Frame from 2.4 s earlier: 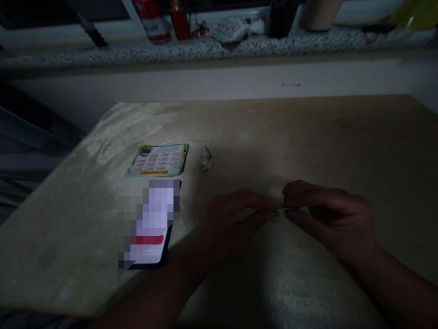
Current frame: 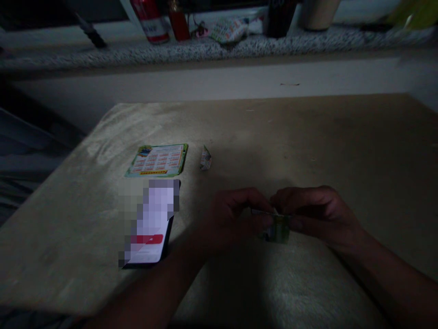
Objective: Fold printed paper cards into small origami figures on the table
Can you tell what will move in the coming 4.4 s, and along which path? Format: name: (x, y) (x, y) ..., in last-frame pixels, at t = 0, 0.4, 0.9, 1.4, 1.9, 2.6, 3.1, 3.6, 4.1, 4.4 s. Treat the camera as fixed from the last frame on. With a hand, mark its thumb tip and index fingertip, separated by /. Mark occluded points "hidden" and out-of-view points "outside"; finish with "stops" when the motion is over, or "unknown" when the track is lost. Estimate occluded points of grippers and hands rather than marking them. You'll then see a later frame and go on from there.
green and white folded paper card: (276, 227) (276, 222) (279, 222) (277, 227) (277, 238) (280, 226) (276, 229) (279, 215) (283, 207) (281, 205)
left hand: (274, 224)/(272, 219) (276, 227)/(272, 220) (280, 231)/(278, 226) (282, 234)/(278, 230) (281, 237)/(277, 229) (278, 231)/(269, 220) (274, 236)/(265, 225) (274, 226)/(268, 214) (271, 230)/(265, 202) (269, 228)/(260, 204)
right hand: (287, 227)/(283, 221) (285, 231)/(285, 224) (285, 227)/(286, 224) (287, 236)/(288, 233) (297, 243)/(293, 236) (305, 214)/(300, 213) (293, 210)/(289, 204) (296, 198)/(294, 192) (296, 190)/(297, 189) (297, 188)/(297, 187)

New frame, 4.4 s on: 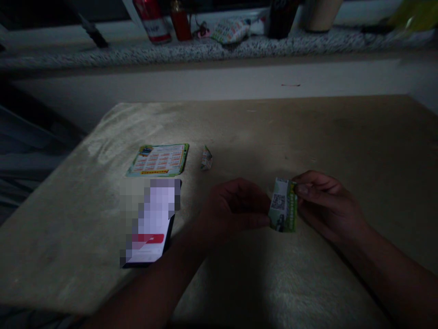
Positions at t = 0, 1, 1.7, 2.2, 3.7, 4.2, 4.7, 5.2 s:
green and white folded paper card: (283, 206) (280, 196) (277, 201) (273, 201) (262, 216) (264, 208) (274, 201) (271, 202)
left hand: (271, 228)/(262, 204) (270, 209)/(268, 205) (270, 210)/(268, 206) (266, 206)/(267, 202) (265, 212)/(262, 215) (255, 201)/(255, 203) (252, 197)/(253, 186) (270, 221)/(266, 195)
right hand: (299, 189)/(298, 188) (298, 186)/(300, 184) (287, 200)/(294, 191) (284, 198)/(286, 194) (277, 215)/(279, 219) (279, 216)/(278, 217) (292, 197)/(293, 199) (288, 188)/(284, 190)

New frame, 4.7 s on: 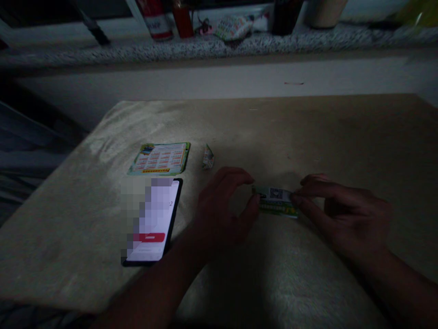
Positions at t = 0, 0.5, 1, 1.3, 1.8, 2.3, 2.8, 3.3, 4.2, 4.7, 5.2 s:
green and white folded paper card: (276, 202) (272, 202) (269, 200) (266, 201) (271, 201) (272, 197) (278, 208) (278, 210) (280, 207) (280, 206) (274, 192)
left hand: (253, 197)/(255, 186) (271, 222)/(267, 195) (271, 206)/(267, 198) (274, 208)/(266, 193) (268, 209)/(261, 175) (263, 211)/(271, 213) (264, 221)/(272, 224) (263, 235)/(269, 230) (272, 212)/(263, 206) (268, 207)/(260, 206) (279, 211)/(274, 207)
right hand: (294, 198)/(295, 200) (290, 189)/(285, 191) (285, 203)/(278, 202) (283, 213)/(277, 209) (293, 202)/(290, 205) (291, 190)/(291, 201) (284, 204)/(276, 191) (285, 213)/(282, 211) (284, 216)/(281, 215) (280, 217)/(276, 212) (284, 215)/(282, 206)

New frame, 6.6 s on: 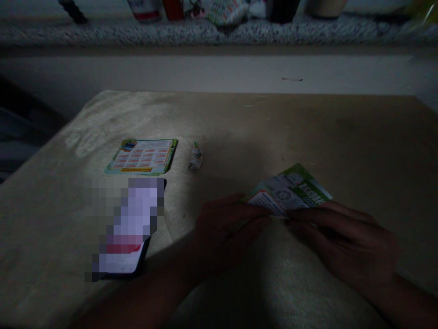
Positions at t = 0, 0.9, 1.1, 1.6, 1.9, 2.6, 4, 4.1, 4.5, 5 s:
green and white folded paper card: (286, 194) (287, 195) (285, 194) (282, 191) (283, 195) (280, 196) (277, 204) (278, 203) stops
left hand: (269, 222)/(277, 219) (276, 231)/(278, 227) (274, 223)/(277, 225) (268, 215)/(263, 212) (263, 210)/(265, 215) (265, 211)/(264, 217) (264, 211)/(262, 221) (262, 208)/(261, 220) stops
right hand: (292, 220)/(289, 222) (291, 223)/(290, 225) (290, 225)/(290, 226) (290, 219)/(289, 221) (290, 222)/(289, 220) (279, 219)/(280, 215) (279, 219)/(280, 221) (279, 220)/(279, 225) stops

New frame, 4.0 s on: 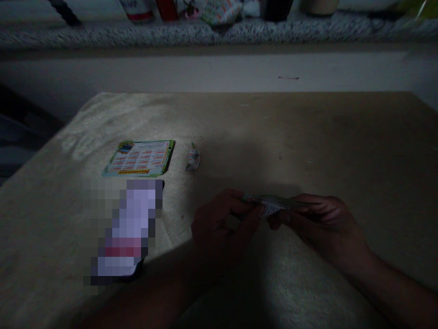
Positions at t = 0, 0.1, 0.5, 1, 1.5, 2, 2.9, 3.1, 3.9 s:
green and white folded paper card: (274, 203) (275, 201) (275, 198) (276, 199) (274, 200) (275, 194) (273, 195) stops
left hand: (261, 209)/(259, 220) (260, 207)/(258, 219) (260, 207)/(257, 218) (260, 207)/(256, 217) (260, 206)/(257, 217) (261, 207)/(256, 217) (258, 207)/(252, 220) (258, 207)/(252, 222) (262, 206)/(249, 187)

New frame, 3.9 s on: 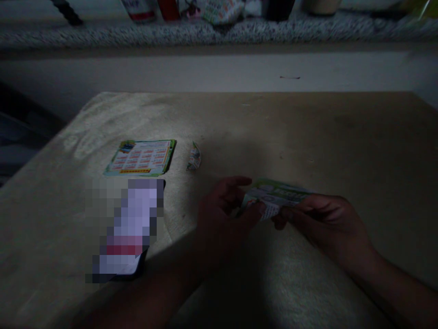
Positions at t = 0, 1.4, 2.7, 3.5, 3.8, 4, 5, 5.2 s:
green and white folded paper card: (272, 196) (275, 209) (275, 208) (275, 207) (274, 207) (274, 207) (269, 210) (269, 210)
left hand: (264, 206)/(250, 187) (270, 211)/(268, 219) (270, 212)/(266, 213) (270, 210)/(265, 215) (270, 210)/(265, 213) stops

